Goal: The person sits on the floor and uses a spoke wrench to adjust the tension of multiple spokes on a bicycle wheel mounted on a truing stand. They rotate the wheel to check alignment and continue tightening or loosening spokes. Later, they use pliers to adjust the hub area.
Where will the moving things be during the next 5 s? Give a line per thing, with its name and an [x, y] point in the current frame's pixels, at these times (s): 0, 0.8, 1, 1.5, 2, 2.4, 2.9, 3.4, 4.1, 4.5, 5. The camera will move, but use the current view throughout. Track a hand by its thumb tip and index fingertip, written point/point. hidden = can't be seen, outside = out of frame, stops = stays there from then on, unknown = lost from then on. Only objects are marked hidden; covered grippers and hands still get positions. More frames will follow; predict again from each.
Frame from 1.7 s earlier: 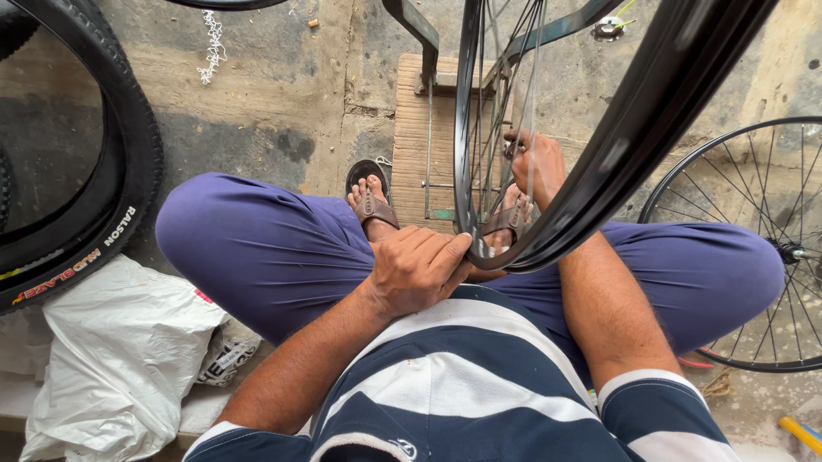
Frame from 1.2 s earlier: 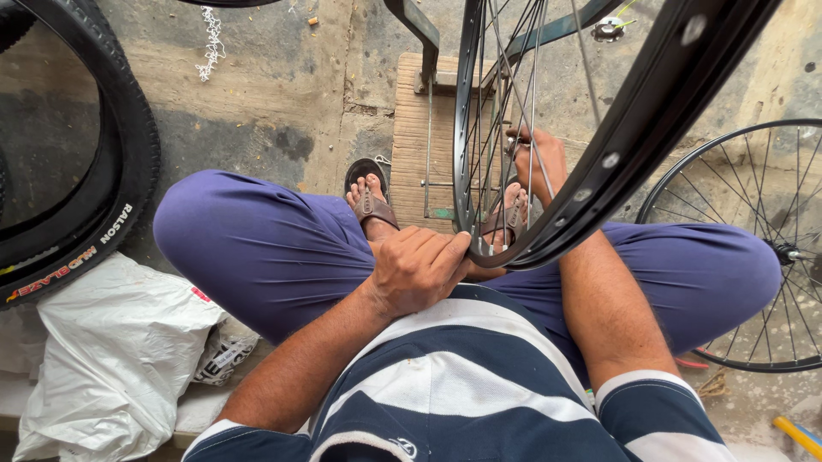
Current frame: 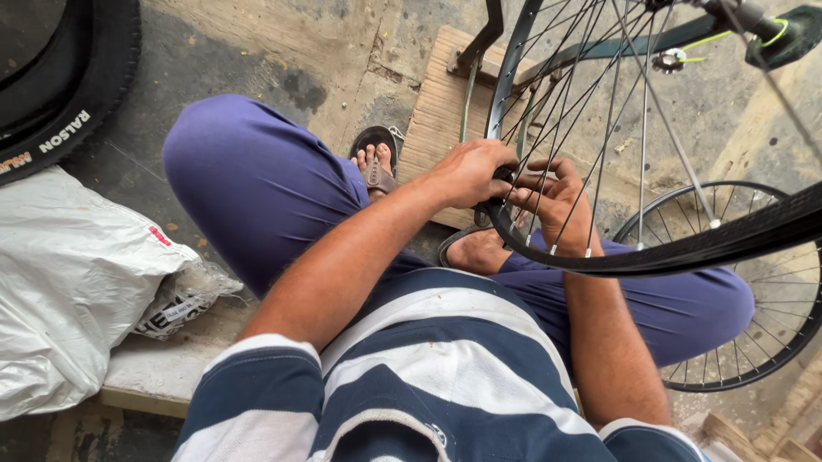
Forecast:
black spoked bicycle wheel: [636, 109] [643, 102] [645, 104] [636, 107] [605, 119] [585, 119] [594, 122] [590, 121] [615, 125] [597, 115] [611, 118]
small round metal spoke wrench: [509, 187] [526, 159] [518, 176] [507, 186] [494, 164] [506, 160] [502, 171] [503, 164] [547, 132] [558, 126] [559, 131]
left hand: [515, 187]/[513, 164] [529, 155]/[532, 137] [525, 156]/[528, 142] [509, 190]/[509, 166] [505, 142]/[498, 117] [518, 157]/[505, 97] [526, 161]/[513, 102] [521, 160]/[509, 101] [559, 276]/[557, 246] [453, 210]/[447, 182] [494, 244]/[500, 226]
right hand: [517, 191]/[527, 169] [512, 170]/[508, 160] [515, 187]/[516, 171] [518, 192]/[514, 176] [499, 168]/[494, 155] [499, 155]/[496, 143] [493, 178]/[485, 169] [482, 173]/[491, 156] [544, 137]/[553, 121] [551, 125]/[559, 113] [566, 128]/[563, 110]

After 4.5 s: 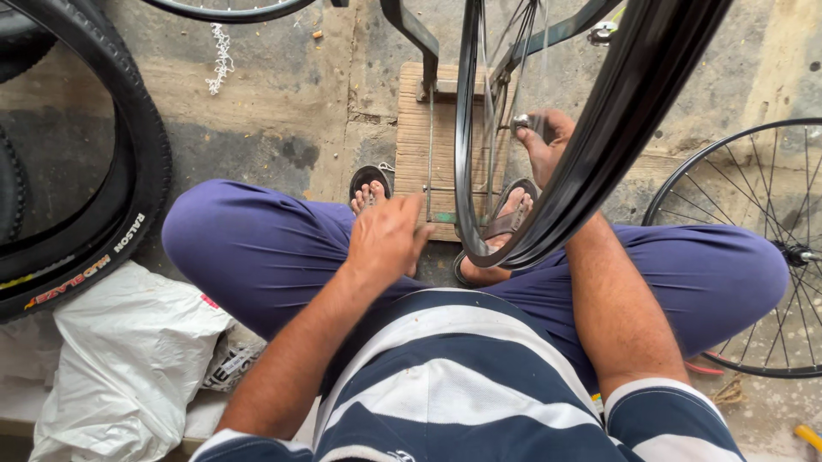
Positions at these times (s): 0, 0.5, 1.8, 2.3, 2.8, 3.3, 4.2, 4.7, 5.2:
black spoked bicycle wheel: [559, 103] [567, 102] [566, 106] [577, 104] [603, 78] [600, 76] outside outside [561, 89]
small round metal spoke wrench: [523, 123] [526, 128] [528, 124] [502, 153] [479, 175] [489, 171] hidden hidden [520, 139]
left hand: [433, 228]/[420, 203] [466, 253]/[466, 234] [501, 276]/[488, 245] [485, 277]/[469, 248] [488, 135]/[470, 102] [490, 143]/[472, 104] [485, 147]/[469, 104] [477, 138]/[460, 104] [508, 271]/[486, 246]
right hand: [516, 124]/[520, 111] [532, 123]/[524, 107] [518, 128]/[524, 113] [495, 156]/[496, 138] [476, 179]/[472, 157] [467, 178]/[481, 170] [477, 185]/[467, 170] [460, 180]/[456, 162] [517, 135]/[521, 114]

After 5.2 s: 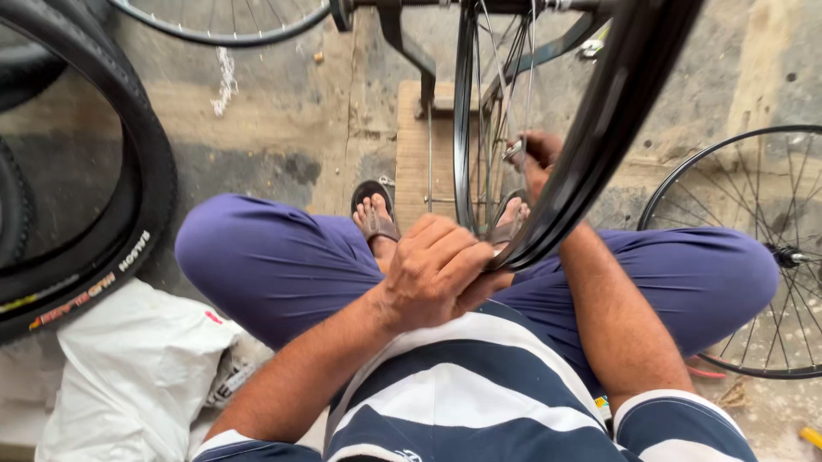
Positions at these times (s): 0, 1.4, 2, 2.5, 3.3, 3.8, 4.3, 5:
black spoked bicycle wheel: [552, 103] [572, 117] [583, 103] [581, 101] [583, 103] [593, 121] [544, 144] [575, 127]
small round metal spoke wrench: [515, 150] [493, 179] [490, 206] [484, 207] [482, 187] [470, 188] [465, 184] [474, 188]
left hand: [510, 274]/[488, 250] [470, 256]/[463, 239] [492, 182]/[492, 170] [487, 197]/[494, 173] [469, 145]/[463, 126] [468, 157]/[468, 143] [465, 159]/[465, 147] [474, 166]/[478, 148]
right hand: [513, 147]/[516, 127] [498, 181]/[488, 167] [496, 203]/[494, 192] [487, 205]/[490, 191] [493, 184]/[486, 172] [473, 199]/[474, 181] [448, 199]/[458, 182] [485, 187]/[478, 170]

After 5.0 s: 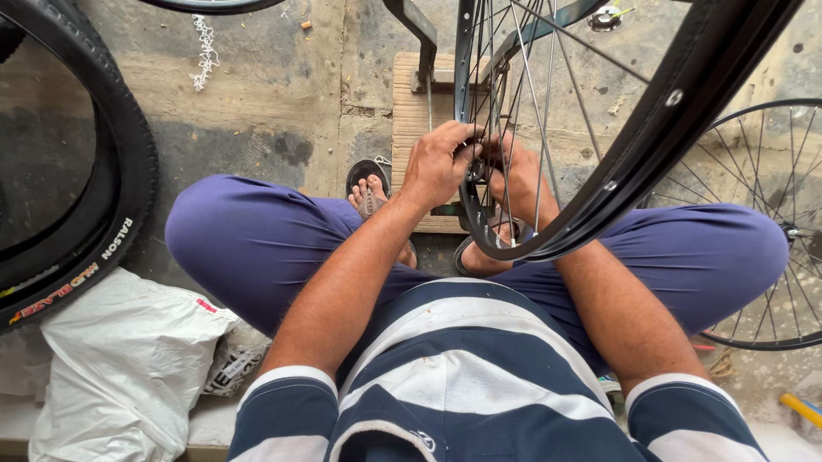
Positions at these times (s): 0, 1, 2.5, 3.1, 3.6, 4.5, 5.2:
black spoked bicycle wheel: [584, 103] [581, 102] [568, 92] [566, 91] [567, 93] [589, 93] [598, 64]
small round metal spoke wrench: [477, 168] [479, 169] [515, 131] [513, 132] [512, 134] [486, 168] [476, 171]
left hand: [478, 146]/[483, 126] [486, 181]/[481, 157] [453, 247]/[441, 234] [481, 260]/[478, 230] [481, 260]/[478, 230] [501, 266]/[479, 234] [482, 178]/[479, 157]
right hand: [488, 167]/[482, 149] [489, 168]/[487, 156] [521, 128]/[521, 114] [521, 132]/[521, 122] [519, 130]/[519, 118] [487, 171]/[481, 153] [482, 177]/[488, 152]

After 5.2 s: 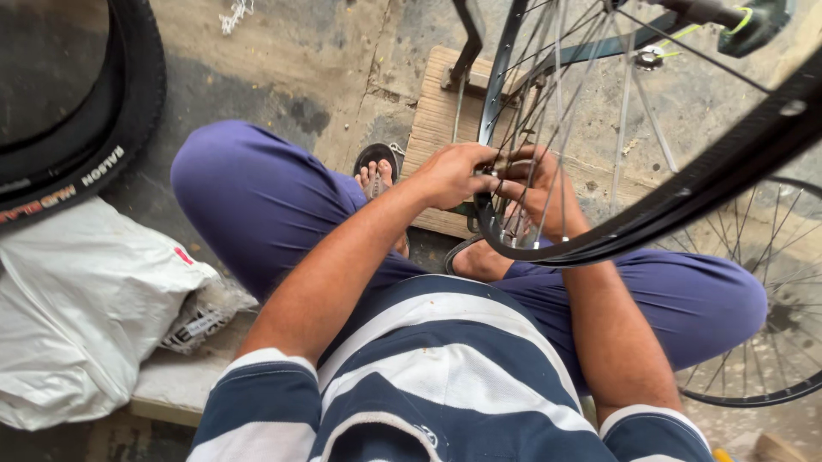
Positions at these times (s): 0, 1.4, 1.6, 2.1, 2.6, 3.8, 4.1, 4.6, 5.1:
black spoked bicycle wheel: [623, 103] [634, 94] [636, 97] [632, 90] [577, 128] [590, 124] [584, 119] stops
small round metal spoke wrench: [492, 177] [499, 194] [501, 188] [538, 168] [496, 180] [532, 144] stops
left hand: [497, 185]/[498, 164] [527, 159]/[518, 115] [527, 159]/[517, 114] [527, 166]/[514, 121] [512, 172]/[504, 131] [469, 240]/[465, 226] [457, 235]/[448, 218] [454, 239]/[445, 218] [476, 252]/[464, 231]
right hand: [496, 184]/[507, 161] [506, 197]/[500, 180] [493, 188]/[497, 180] [528, 180]/[535, 165] [490, 191]/[488, 161] [537, 154]/[538, 142] [540, 152]/[542, 138] stops

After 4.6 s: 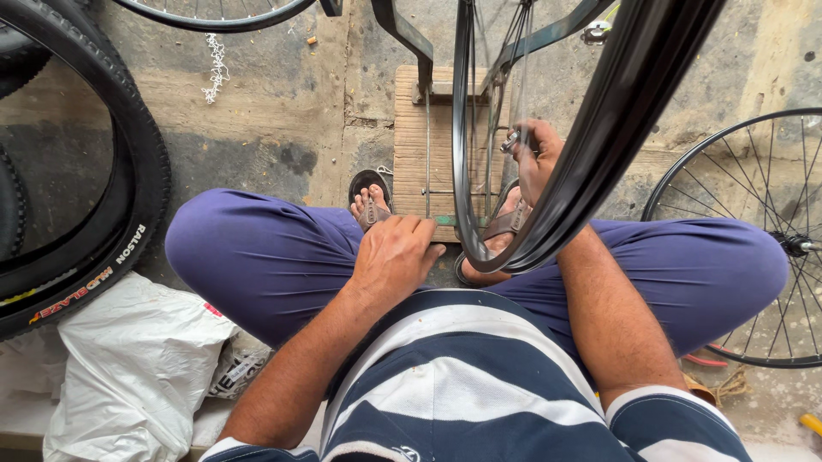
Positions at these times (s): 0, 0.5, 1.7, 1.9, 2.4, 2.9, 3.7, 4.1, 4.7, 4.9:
black spoked bicycle wheel: [552, 103] [553, 103] [566, 105] [593, 91] [601, 76] [606, 75] [609, 73] [606, 66] [559, 115] [555, 118]
small round metal spoke wrench: [512, 139] [513, 140] [482, 170] [475, 175] [484, 183] [483, 181] [491, 196] [486, 189] [476, 181] [467, 179]
left hand: [443, 251]/[430, 232] [465, 260]/[449, 242] [472, 271]/[465, 244] [451, 150]/[450, 136] [490, 154]/[477, 120] [487, 152]/[473, 120] [494, 203]/[483, 184] [484, 198]/[472, 167] [483, 191]/[465, 135] [463, 155]/[467, 134]
right hand: [519, 141]/[516, 127] [517, 141]/[513, 127] [486, 168]/[478, 155] [486, 176]/[471, 164] [480, 188]/[473, 179] [484, 180]/[484, 168] [507, 198]/[504, 178] [493, 188]/[489, 180] [477, 177]/[476, 160] [464, 187]/[469, 170]

